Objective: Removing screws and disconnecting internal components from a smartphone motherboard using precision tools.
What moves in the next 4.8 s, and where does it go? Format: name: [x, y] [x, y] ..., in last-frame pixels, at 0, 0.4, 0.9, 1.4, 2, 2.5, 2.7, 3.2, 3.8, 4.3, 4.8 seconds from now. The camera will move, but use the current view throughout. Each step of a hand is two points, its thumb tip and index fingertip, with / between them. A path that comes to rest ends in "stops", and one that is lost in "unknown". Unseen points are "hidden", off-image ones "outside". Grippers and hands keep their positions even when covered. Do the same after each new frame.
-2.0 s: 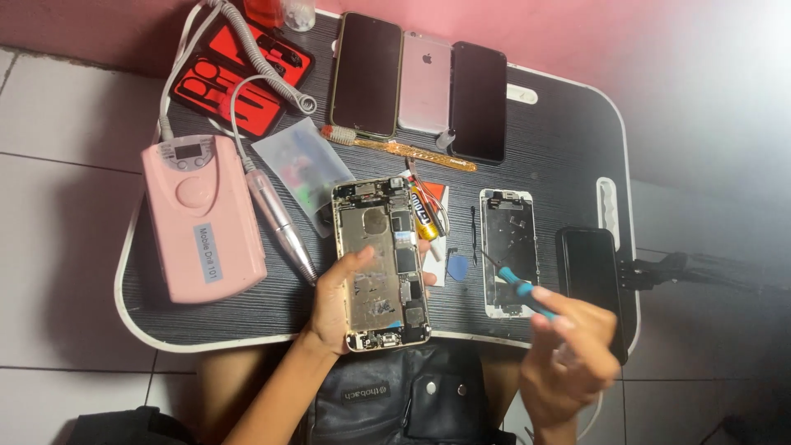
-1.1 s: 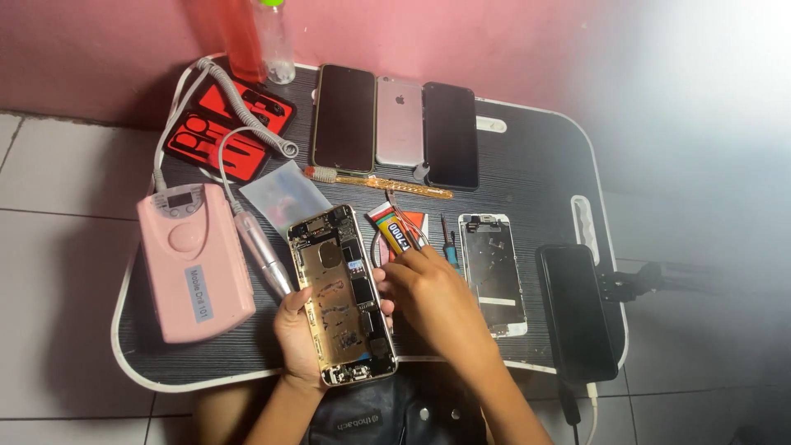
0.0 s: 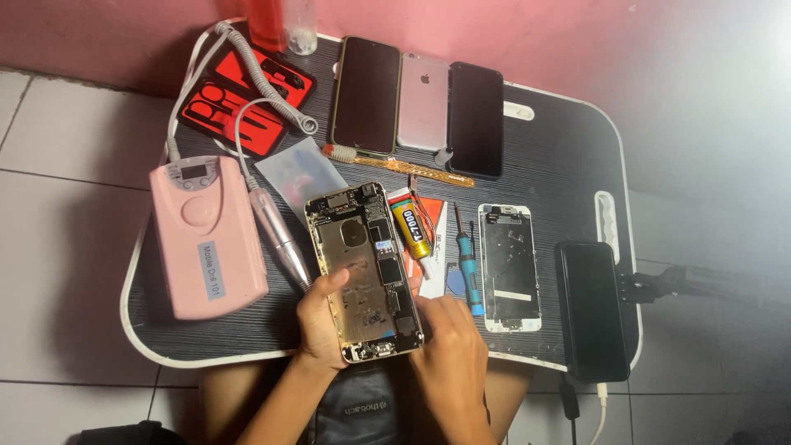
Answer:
open smartphone chassis with motherboard: [365, 272] [366, 272] [381, 274] stops
pink tweezers: [453, 288] [462, 310] [493, 347] [450, 357] [441, 355] [443, 353] [454, 352] [448, 360] [433, 357] [498, 311] [480, 323]
left hand: [343, 278]/[391, 247] [392, 302]/[390, 249] [407, 306]/[408, 267] [405, 303]/[405, 275] [404, 301]/[404, 271] [405, 302]/[402, 271] [406, 304]/[407, 266] [406, 304]/[406, 273] stops
right hand: [422, 336]/[415, 302] [459, 340]/[459, 308] [460, 335]/[466, 320] [420, 326]/[429, 322] [417, 326]/[421, 321] [423, 337]/[421, 318] [424, 335]/[438, 320] [417, 344]/[425, 328] [418, 336]/[415, 331] [476, 311]/[494, 294] [447, 313]/[475, 310]

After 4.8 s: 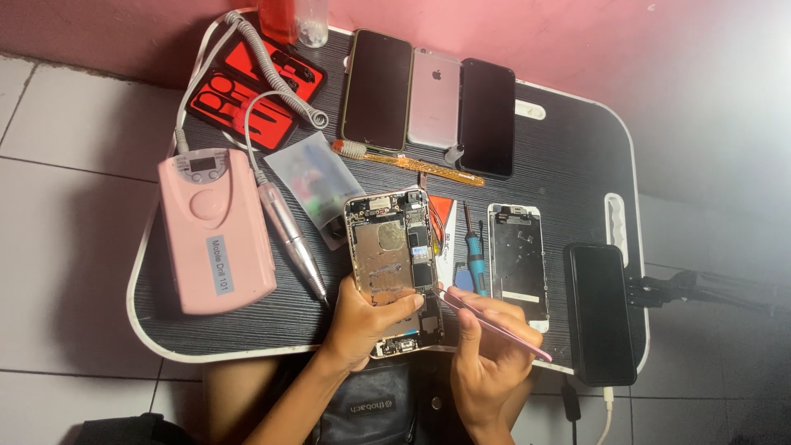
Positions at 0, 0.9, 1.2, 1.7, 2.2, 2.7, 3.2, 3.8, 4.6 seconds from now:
pink tweezers: [494, 326] [502, 296] [501, 296] [484, 333] [489, 333] [496, 325] [494, 305] [485, 345] [449, 326]
right hand: [460, 315]/[489, 313] [485, 294]/[500, 286] [486, 294]/[500, 285] [452, 320]/[483, 319] [462, 322]/[493, 319] [471, 317]/[500, 310] [478, 305]/[493, 294] [455, 331]/[487, 335] [431, 317]/[436, 298]

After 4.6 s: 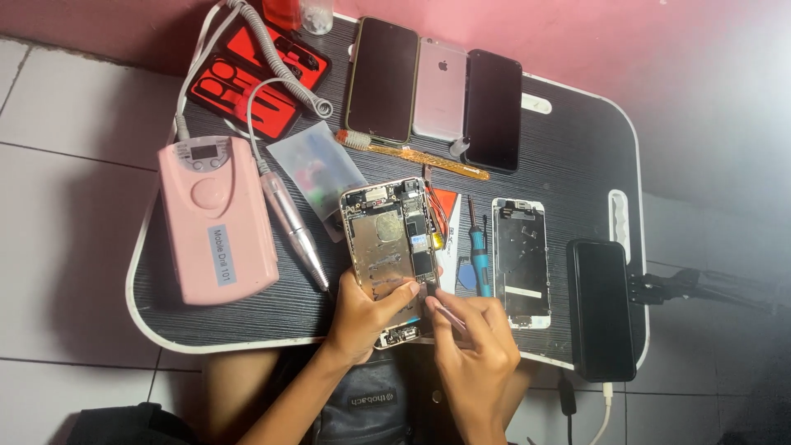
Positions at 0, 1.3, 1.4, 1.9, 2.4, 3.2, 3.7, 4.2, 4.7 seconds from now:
pink tweezers: [452, 320] [454, 322] [452, 316] [449, 313] [435, 332] [441, 333] [433, 327] [430, 333] [433, 336]
right hand: [435, 311]/[440, 292] [431, 304]/[438, 286] [419, 307]/[432, 285] [443, 319]/[435, 299] [438, 329]/[428, 299] [424, 312]/[435, 302] [416, 306]/[440, 294] stops

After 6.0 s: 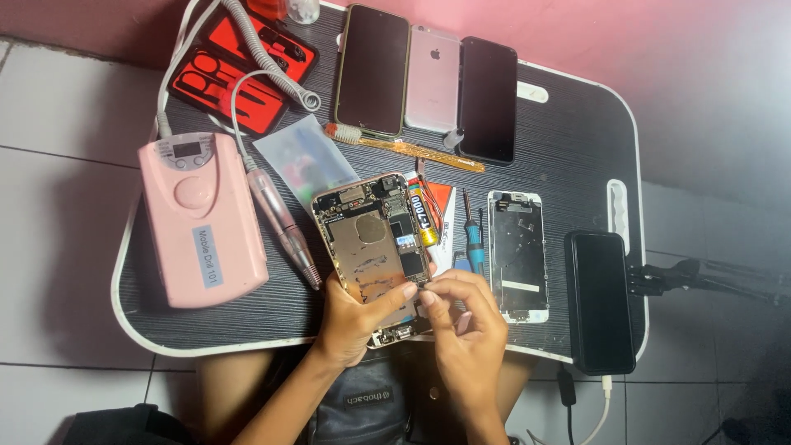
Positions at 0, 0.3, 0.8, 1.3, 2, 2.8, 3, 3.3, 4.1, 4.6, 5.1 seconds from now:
blue precision screwdriver: [473, 245] [473, 245] [473, 245] [473, 245] [473, 245] [517, 318] [510, 312] [509, 308] [507, 306] [500, 311] [497, 311]
pink tweezers: [461, 321] [465, 308] [466, 313] [453, 303] [454, 245] stops
right hand: [424, 300]/[424, 294] [427, 304]/[426, 295] [427, 314]/[431, 303] [434, 321]/[436, 288] [473, 282]/[485, 256] [538, 336]/[594, 351] [536, 328]/[590, 348] [538, 323]/[588, 342] [535, 323]/[585, 343] [495, 324]/[572, 351] [500, 316]/[559, 341]

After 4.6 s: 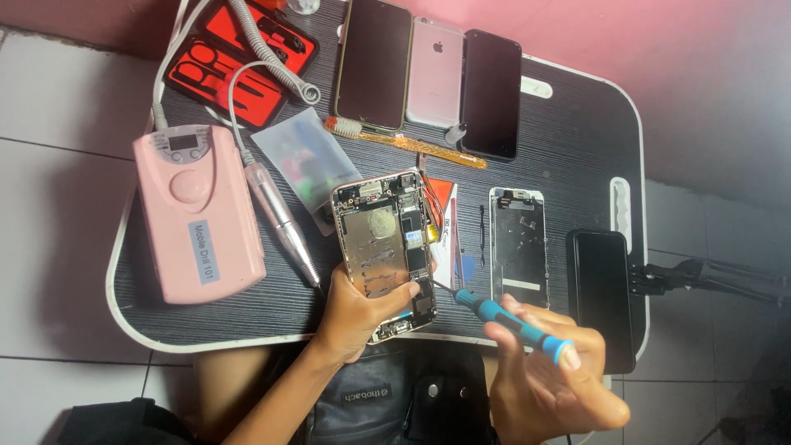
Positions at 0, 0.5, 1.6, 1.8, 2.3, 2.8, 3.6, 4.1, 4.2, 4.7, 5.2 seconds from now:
open smartphone chassis with motherboard: [383, 257] [382, 256] [387, 258] [389, 259] [391, 264] [398, 268] stops
blue precision screwdriver: [502, 318] [499, 317] [495, 317] [504, 316] [496, 327] [496, 336] [493, 334] [498, 329] [499, 329] [499, 328] [493, 332]
right hand: [496, 329]/[575, 360] [501, 320]/[562, 349] [482, 318]/[555, 342] [450, 348]/[558, 338] [451, 370]/[548, 357] [469, 326]/[548, 364] [475, 343]/[552, 359] [470, 340]/[548, 364] [448, 351]/[556, 355] [475, 331]/[563, 357] [475, 338]/[549, 359]

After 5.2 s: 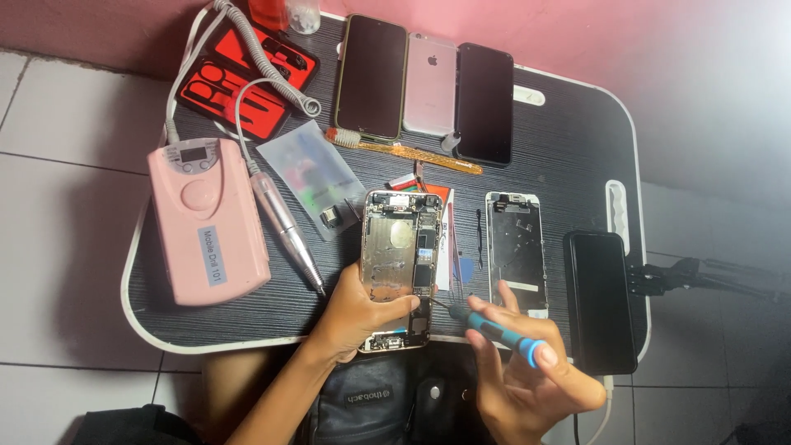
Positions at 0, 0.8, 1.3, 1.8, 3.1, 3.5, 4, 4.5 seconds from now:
right hand: [473, 337]/[543, 354] [467, 329]/[545, 345] [473, 340]/[540, 354] [474, 358]/[534, 383] [469, 356]/[541, 359] [485, 342]/[541, 351] [464, 339]/[538, 346] [448, 346]/[549, 346]

